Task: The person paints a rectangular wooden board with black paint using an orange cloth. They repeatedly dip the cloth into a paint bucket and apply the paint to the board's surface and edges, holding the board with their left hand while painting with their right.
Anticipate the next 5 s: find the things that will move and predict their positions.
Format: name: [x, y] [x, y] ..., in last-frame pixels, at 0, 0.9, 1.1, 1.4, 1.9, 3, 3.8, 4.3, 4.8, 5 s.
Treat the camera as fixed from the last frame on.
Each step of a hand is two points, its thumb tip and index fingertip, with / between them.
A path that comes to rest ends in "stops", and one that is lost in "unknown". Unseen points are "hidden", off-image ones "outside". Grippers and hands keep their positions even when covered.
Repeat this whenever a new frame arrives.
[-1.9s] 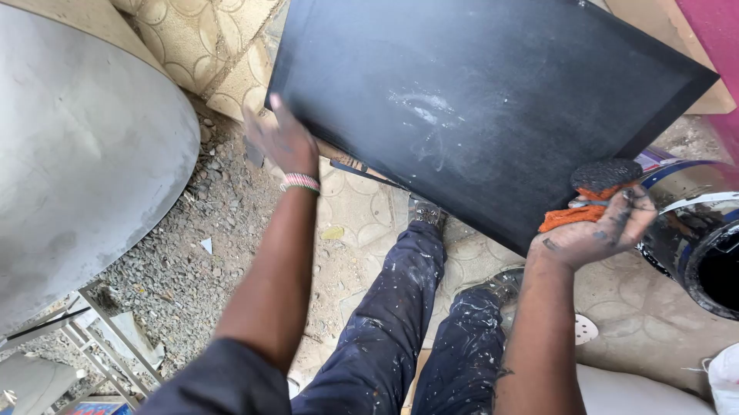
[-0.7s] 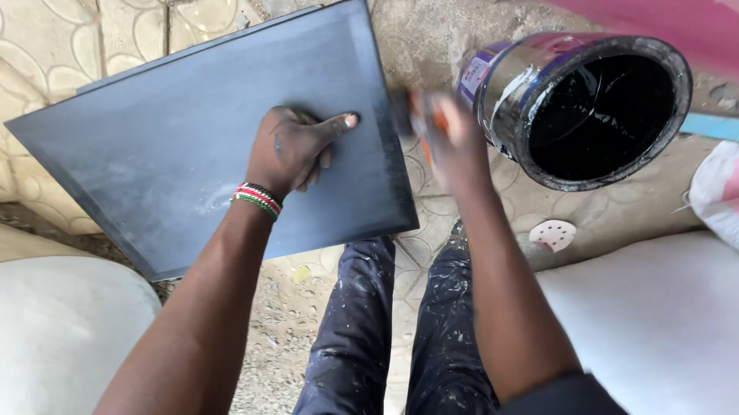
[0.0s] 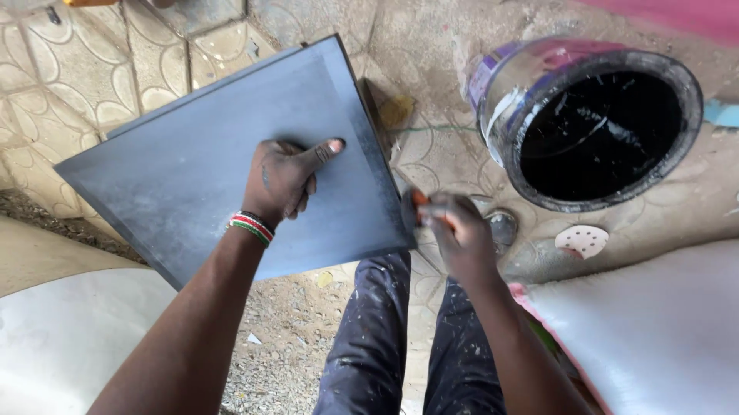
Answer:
black rectangular wooden board: [254, 167] [251, 166] [247, 161] [244, 168] [228, 184] [259, 175] [284, 152] [275, 156] stops
orange cloth with black sponge pad: [418, 207] [412, 132] [433, 210] [447, 232] [392, 10] [453, 155] [431, 139] [435, 152] [423, 151] [434, 209]
left hand: [342, 142]/[316, 190] [346, 140]/[309, 192] [343, 139]/[315, 186] [340, 140]/[314, 185] [325, 130]/[313, 186] [328, 71]/[325, 57] [346, 30]/[348, 22] [342, 51]/[345, 35] [347, 44]/[345, 32] [351, 43]/[346, 29]
right hand: [429, 216]/[424, 208] [396, 110]/[389, 107] [415, 194]/[414, 199] [451, 216]/[446, 211] outside/[391, 2] [465, 147]/[464, 126] [434, 113]/[429, 132] [455, 153]/[447, 124] [417, 113]/[406, 138] [428, 181]/[409, 181]

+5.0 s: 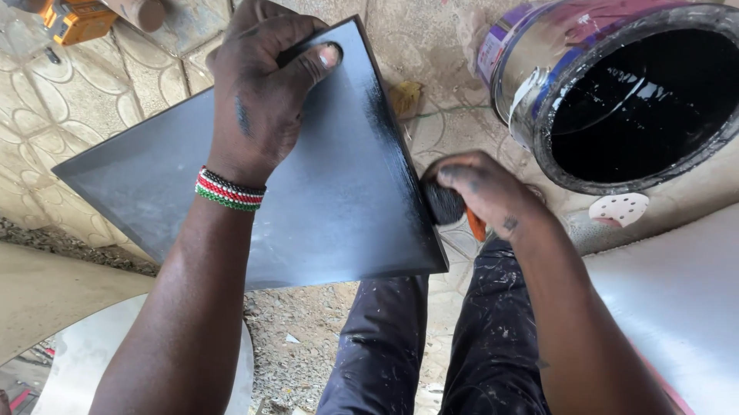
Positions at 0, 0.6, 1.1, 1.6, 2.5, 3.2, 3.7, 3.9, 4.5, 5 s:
black rectangular wooden board: [277, 184] [266, 183] [226, 191] [219, 194] hidden [315, 176] [274, 196] [274, 184] stops
orange cloth with black sponge pad: [453, 207] [479, 218] [373, 69] [484, 282] [459, 303] [483, 211] [603, 95] [588, 97] [624, 105] [603, 151]
left hand: [338, 51]/[332, 35] [352, 53]/[349, 50] [322, 68]/[307, 47] [342, 66]/[321, 52] unknown
right hand: [443, 179]/[423, 181] [490, 205]/[475, 198] [376, 95]/[372, 67] [476, 284]/[477, 269] [451, 306]/[455, 291] [495, 202]/[494, 179] [603, 83]/[614, 59] [603, 62]/[604, 48] [623, 88]/[624, 70] [617, 122]/[593, 111]

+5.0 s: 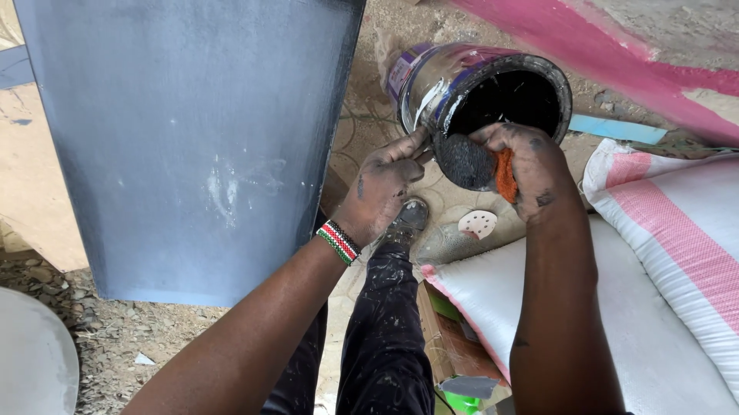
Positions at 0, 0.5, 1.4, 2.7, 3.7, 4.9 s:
black rectangular wooden board: [191, 138] [191, 138] [191, 138] [211, 117] [237, 166] [204, 145]
orange cloth with black sponge pad: [479, 165] [475, 185] [464, 181] outside [311, 283] [364, 100]
left hand: [425, 170]/[435, 128] [426, 182]/[433, 154] [368, 156]/[382, 144] [298, 130]/[270, 189] [304, 136]/[274, 178] [284, 181]/[240, 227]
right hand: [490, 143]/[474, 134] [480, 165]/[474, 158] [471, 163]/[455, 142] outside [317, 279]/[310, 278] [370, 106]/[376, 100]

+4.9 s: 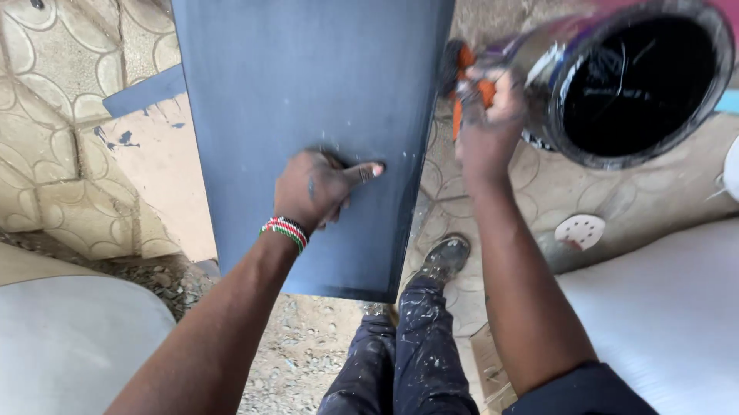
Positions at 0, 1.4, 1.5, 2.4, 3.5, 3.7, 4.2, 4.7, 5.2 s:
black rectangular wooden board: [312, 127] [320, 179] [321, 180] [336, 175] [318, 146] [321, 135] [316, 107] [320, 92] [320, 87]
orange cloth with black sponge pad: [460, 78] [410, 320] [426, 297] [443, 238] [430, 261] [435, 238] [440, 175] [456, 64] outside
left hand: [383, 162]/[341, 208] [380, 155]/[337, 196] [379, 157]/[336, 197] [389, 150]/[357, 193] [387, 142]/[358, 185] [391, 144]/[361, 190] [386, 147]/[359, 192] [394, 141]/[355, 194] [394, 140]/[355, 195]
right hand: [466, 84]/[474, 76] [411, 326]/[411, 311] [432, 296]/[430, 284] [454, 228]/[435, 227] [424, 240]/[415, 234] [424, 213]/[415, 209] [426, 150]/[416, 151] [448, 29]/[428, 55] outside

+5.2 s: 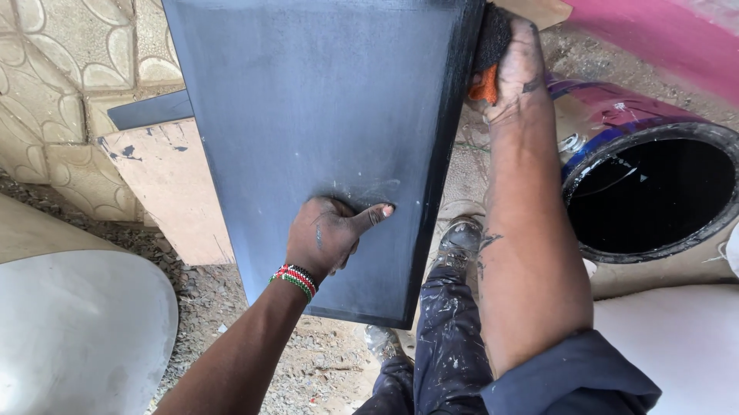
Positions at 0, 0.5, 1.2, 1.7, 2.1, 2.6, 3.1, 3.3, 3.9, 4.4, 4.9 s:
black rectangular wooden board: [323, 150] [318, 156] [271, 258] [221, 291] [213, 291] [234, 237] [270, 230] [285, 251] [296, 245] stops
orange cloth with black sponge pad: [488, 55] [519, 20] [416, 284] [371, 295] [379, 308] [522, 347] [629, 176] [604, 145] [606, 165] [615, 227] [626, 235]
left hand: [392, 204]/[345, 256] [393, 202]/[347, 254] [305, 202]/[306, 214] [254, 245]/[240, 261] [292, 251]/[304, 268] [284, 275]/[319, 269] [347, 261]/[372, 253] [392, 274]/[422, 266] [536, 255]/[537, 232] [532, 243]/[542, 219] [521, 244]/[534, 216]
right hand: [484, 11]/[466, 17] outside [434, 267]/[420, 249] [384, 280]/[376, 265] [393, 295]/[384, 282] [554, 344]/[548, 333] [624, 175]/[640, 148] [617, 132]/[622, 110] [623, 156]/[611, 140] [607, 204]/[594, 198] [635, 217]/[610, 194]

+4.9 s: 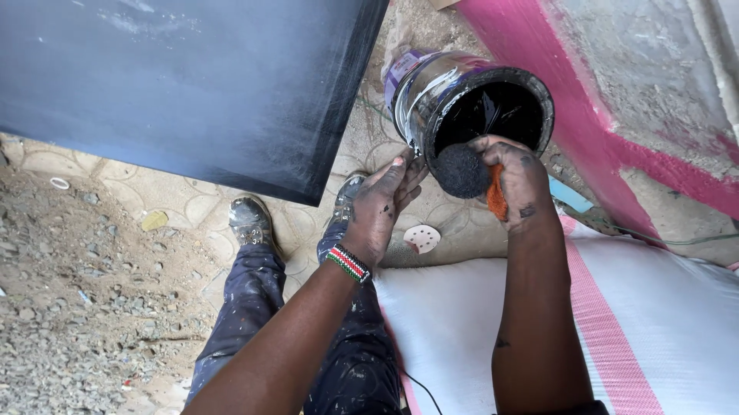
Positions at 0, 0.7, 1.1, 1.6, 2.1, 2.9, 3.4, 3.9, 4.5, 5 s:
black rectangular wooden board: [179, 58] [179, 58] [149, 31] [187, 37] [174, 16] [164, 23] [148, 6] outside [113, 7] outside
orange cloth with black sponge pad: [471, 175] [460, 182] [354, 209] [340, 186] [367, 74] [332, 209] [356, 133] [357, 164] [359, 203] [389, 26]
left hand: [399, 159]/[411, 148] [407, 157]/[415, 146] [294, 57]/[257, 103] [289, 57]/[240, 110] [278, 64]/[235, 115] [285, 64]/[237, 112] [284, 62]/[236, 112] [279, 62]/[237, 113] [279, 61]/[233, 108] [279, 58]/[219, 106]
right hand: [480, 158]/[467, 142] [469, 172]/[470, 156] [352, 214]/[366, 188] [345, 190]/[342, 208] [380, 87]/[377, 62] [342, 200]/[332, 190] [362, 139]/[362, 127] unknown

